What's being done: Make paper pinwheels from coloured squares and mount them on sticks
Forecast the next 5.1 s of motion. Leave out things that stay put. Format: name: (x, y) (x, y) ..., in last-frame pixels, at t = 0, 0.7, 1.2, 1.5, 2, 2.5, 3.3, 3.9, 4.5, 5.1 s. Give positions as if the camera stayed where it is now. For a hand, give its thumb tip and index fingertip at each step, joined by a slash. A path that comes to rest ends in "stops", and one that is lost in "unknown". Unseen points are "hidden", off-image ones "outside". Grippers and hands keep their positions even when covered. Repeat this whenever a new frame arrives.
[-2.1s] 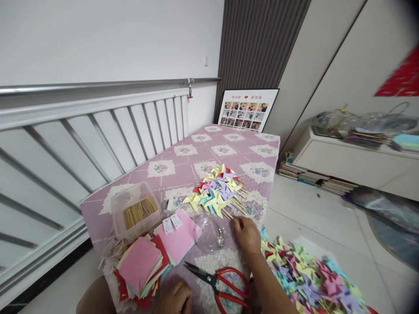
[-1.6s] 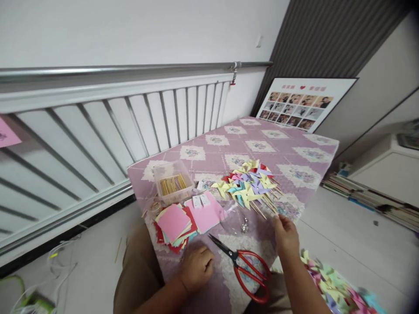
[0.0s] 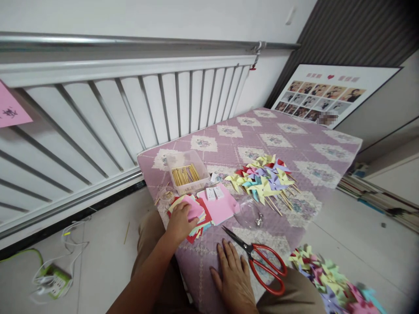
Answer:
pink paper square: (193, 208) (194, 209) (194, 212) (194, 213) (193, 212) (192, 214) (192, 214) (191, 214) (191, 216) (225, 255)
left hand: (196, 218)/(193, 207) (196, 219)/(194, 207) (189, 209)/(192, 205) (187, 204)/(190, 210) (185, 208)/(188, 201) (185, 213)/(189, 203) (187, 212)/(189, 205) (184, 209)/(186, 206) (181, 208)/(186, 205) (216, 255)/(224, 255)
right hand: (215, 266)/(217, 245) (215, 267)/(216, 245) (215, 267)/(217, 245) (215, 267)/(216, 246) (215, 267)/(217, 246) (215, 268)/(216, 246) (215, 267)/(216, 246) (215, 267)/(216, 246) (215, 267)/(216, 246) (251, 266)/(229, 250)

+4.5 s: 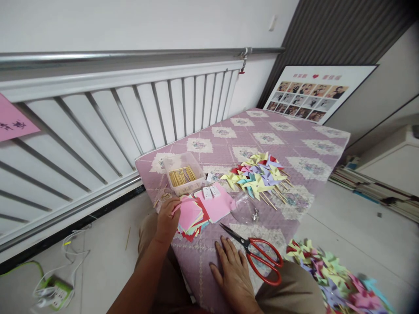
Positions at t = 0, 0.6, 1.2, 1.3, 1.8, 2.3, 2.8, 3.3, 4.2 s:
pink paper square: (189, 214) (222, 249) (222, 252) (223, 252) (224, 257) (225, 258) (222, 254) (212, 242) (213, 245)
red-handled scissors: (245, 243) (245, 243) (245, 243) (245, 243) (245, 243) (245, 243) (245, 243) (247, 245) (257, 267)
left hand: (178, 207)/(183, 203) (213, 249)/(220, 249) (198, 251)/(200, 236) (198, 249)/(201, 241) (211, 256)/(213, 250) (220, 257)/(221, 250) (215, 248)/(216, 241) (206, 239)/(207, 234) (205, 243)/(207, 236)
right hand: (214, 263)/(215, 243) (246, 256)/(225, 244) (230, 256)/(229, 247) (230, 256)/(231, 248) (231, 261)/(231, 254) (233, 265)/(232, 253) (234, 264)/(232, 253) (250, 273)/(249, 264) (264, 292)/(265, 269)

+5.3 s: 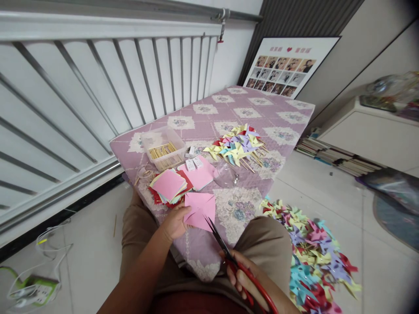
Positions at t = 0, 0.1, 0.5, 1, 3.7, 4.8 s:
red-handled scissors: (228, 253) (228, 252) (226, 249) (226, 249) (229, 201) (233, 238)
left hand: (193, 208)/(195, 202) (193, 208)/(196, 203) (193, 208)/(196, 203) (192, 208)/(195, 203) (185, 205)/(202, 209) (189, 206)/(194, 205)

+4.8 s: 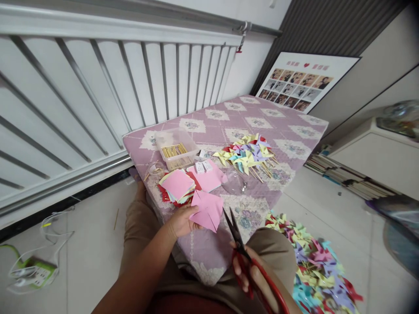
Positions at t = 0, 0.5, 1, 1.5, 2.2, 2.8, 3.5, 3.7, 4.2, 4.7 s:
pink paper square: (207, 210) (208, 211) (208, 212) (208, 211) (208, 211) (208, 211) (208, 212) (208, 212) (213, 223) (214, 240)
red-handled scissors: (240, 245) (233, 263) (229, 256) (228, 252) (228, 253) (228, 253) (229, 256) (233, 258) (260, 230) (233, 224)
left hand: (199, 207)/(203, 207) (199, 209)/(203, 210) (199, 209)/(203, 209) (199, 209)/(204, 208) (200, 209)/(204, 208) (199, 209)/(204, 208) (200, 211)/(205, 210) (200, 211)/(205, 209) (207, 219)/(210, 219) (214, 233)/(213, 236)
right hand: (253, 269)/(230, 249) (241, 280)/(222, 266) (235, 274)/(219, 260) (229, 267)/(219, 258) (226, 264)/(217, 256) (226, 265)/(218, 259) (229, 272)/(219, 253) (237, 280)/(227, 255) (249, 240)/(250, 228) (225, 230)/(223, 219)

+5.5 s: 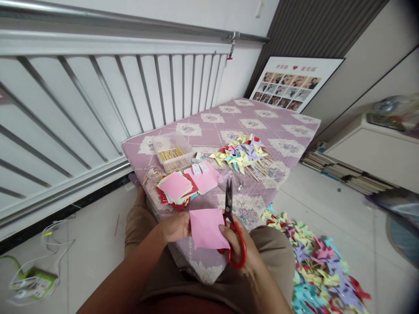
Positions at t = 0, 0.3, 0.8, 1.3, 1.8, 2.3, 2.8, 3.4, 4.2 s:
pink paper square: (208, 229) (209, 219) (209, 218) (192, 202) (190, 201) (190, 203) stops
red-handled scissors: (228, 215) (232, 214) (232, 218) (223, 236) (214, 248) stops
left hand: (194, 215)/(201, 223) (187, 220)/(201, 214) (202, 217)/(203, 215) (185, 203)/(185, 201) (182, 203)/(183, 199) (181, 204)/(182, 201) (183, 205)/(186, 201) stops
right hand: (218, 224)/(218, 214) (220, 216)/(224, 209) (219, 218)/(224, 211) (228, 251)/(214, 235) (220, 263)/(205, 250) (216, 263)/(205, 248) (215, 261)/(205, 249) (211, 260)/(204, 249) (210, 259)/(203, 252)

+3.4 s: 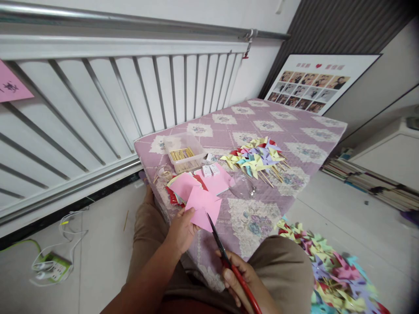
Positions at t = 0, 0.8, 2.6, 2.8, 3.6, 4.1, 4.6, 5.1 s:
pink paper square: (203, 208) (203, 208) (217, 255) (222, 239) (219, 227) (200, 208) stops
red-handled scissors: (224, 254) (224, 255) (238, 234) (247, 227) (250, 231) (228, 252) (219, 257) (219, 258)
left hand: (196, 208)/(196, 205) (195, 209)/(197, 205) (208, 237)/(210, 246) (202, 233)/(218, 237) (210, 223)/(215, 218) (194, 208)/(196, 201) stops
right hand: (222, 268)/(213, 255) (222, 268)/(213, 258) (226, 244)/(226, 230) (232, 234)/(235, 225) (238, 232)/(241, 224) (233, 269)/(217, 250) (222, 275)/(213, 262) (223, 275)/(216, 260)

